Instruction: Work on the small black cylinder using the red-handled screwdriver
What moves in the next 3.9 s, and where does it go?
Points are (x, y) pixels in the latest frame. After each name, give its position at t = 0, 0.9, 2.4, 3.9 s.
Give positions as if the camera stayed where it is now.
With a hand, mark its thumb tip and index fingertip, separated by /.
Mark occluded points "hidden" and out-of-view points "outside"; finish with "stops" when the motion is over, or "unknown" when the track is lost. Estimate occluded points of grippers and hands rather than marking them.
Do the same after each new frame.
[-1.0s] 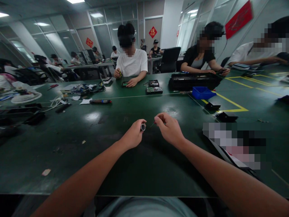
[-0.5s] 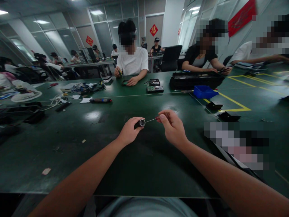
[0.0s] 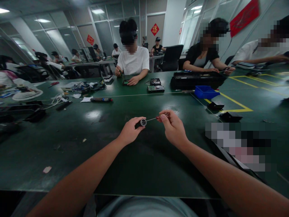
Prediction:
right hand: (161, 115)/(159, 114) (160, 116)/(158, 115) (157, 117)/(156, 118) (156, 120)/(153, 119)

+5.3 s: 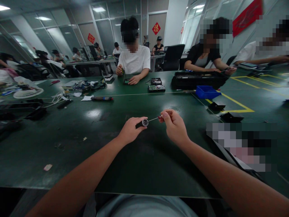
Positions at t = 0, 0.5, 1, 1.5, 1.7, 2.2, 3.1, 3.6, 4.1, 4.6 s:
small black cylinder with silver rim: (143, 124) (142, 123) (142, 123) (142, 124) (142, 123) (142, 122) (141, 123) (138, 120) (145, 128) (130, 115)
red-handled screwdriver: (159, 118) (156, 122) (155, 122) (156, 122) (156, 123) (159, 117) (158, 120) (159, 120) stops
left hand: (146, 127)/(148, 118) (145, 127)/(148, 118) (145, 127)/(147, 118) (144, 127)/(147, 118) (144, 127)/(147, 118) (144, 125)/(147, 117) (143, 126)/(146, 118) (142, 123)/(142, 115) (149, 129)/(150, 126) (136, 114)/(135, 112)
right hand: (163, 112)/(161, 115) (155, 120)/(158, 122) (157, 121)/(153, 119) (158, 120)/(153, 119) (158, 121)/(154, 117) (165, 110)/(161, 114) (161, 115)/(159, 117) (162, 115)/(160, 117) (164, 112)/(161, 115) (163, 113)/(161, 116)

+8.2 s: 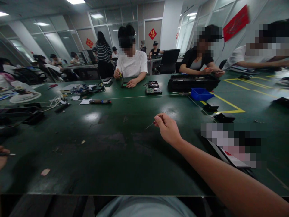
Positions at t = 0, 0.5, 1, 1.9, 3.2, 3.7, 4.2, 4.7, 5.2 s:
small black cylinder with silver rim: hidden hidden hidden (126, 118) (140, 124) stops
right hand: (156, 117)/(155, 120) (156, 117)/(154, 120) (155, 117)/(154, 121) (156, 117)/(154, 120) (157, 118)/(155, 117) (156, 119)/(155, 119) (153, 122)/(152, 122) (154, 119)/(152, 122) (155, 120)/(153, 121)

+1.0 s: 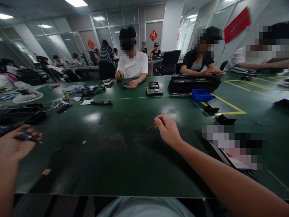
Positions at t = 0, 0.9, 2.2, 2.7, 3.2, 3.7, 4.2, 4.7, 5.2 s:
small black cylinder with silver rim: hidden (126, 118) (141, 125) stops
right hand: (155, 118)/(154, 122) (156, 118)/(155, 121) (158, 119)/(155, 118) (156, 120)/(155, 120) (153, 123)/(153, 123) (154, 120)/(153, 123) (155, 120)/(153, 122) (162, 114)/(158, 117) (162, 113)/(160, 116)

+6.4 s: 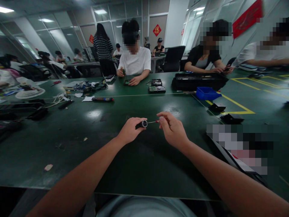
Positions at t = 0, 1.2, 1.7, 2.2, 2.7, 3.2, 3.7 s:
small black cylinder with silver rim: (143, 124) (143, 125) (143, 126) (142, 125) (140, 122) (155, 132) (144, 129)
red-handled screwdriver: (157, 122) (160, 118) (159, 121) (159, 121) (162, 117) stops
small round metal insert: hidden hidden (146, 126) (148, 128) (148, 128) (158, 133) hidden
left hand: (145, 128)/(147, 119) (145, 128)/(148, 120) (143, 128)/(148, 121) (144, 127)/(146, 120) (145, 126)/(144, 117) (159, 135)/(159, 131) (149, 132)/(149, 129)
right hand: (160, 118)/(156, 117) (165, 112)/(161, 115) (162, 116)/(160, 118) (162, 116)/(160, 118) (167, 114)/(164, 114) stops

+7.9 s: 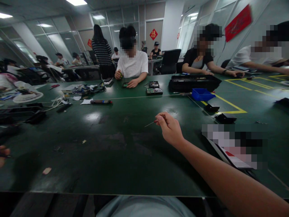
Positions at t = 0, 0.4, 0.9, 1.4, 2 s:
small black cylinder with silver rim: hidden hidden (41, 122) (115, 113) (142, 128)

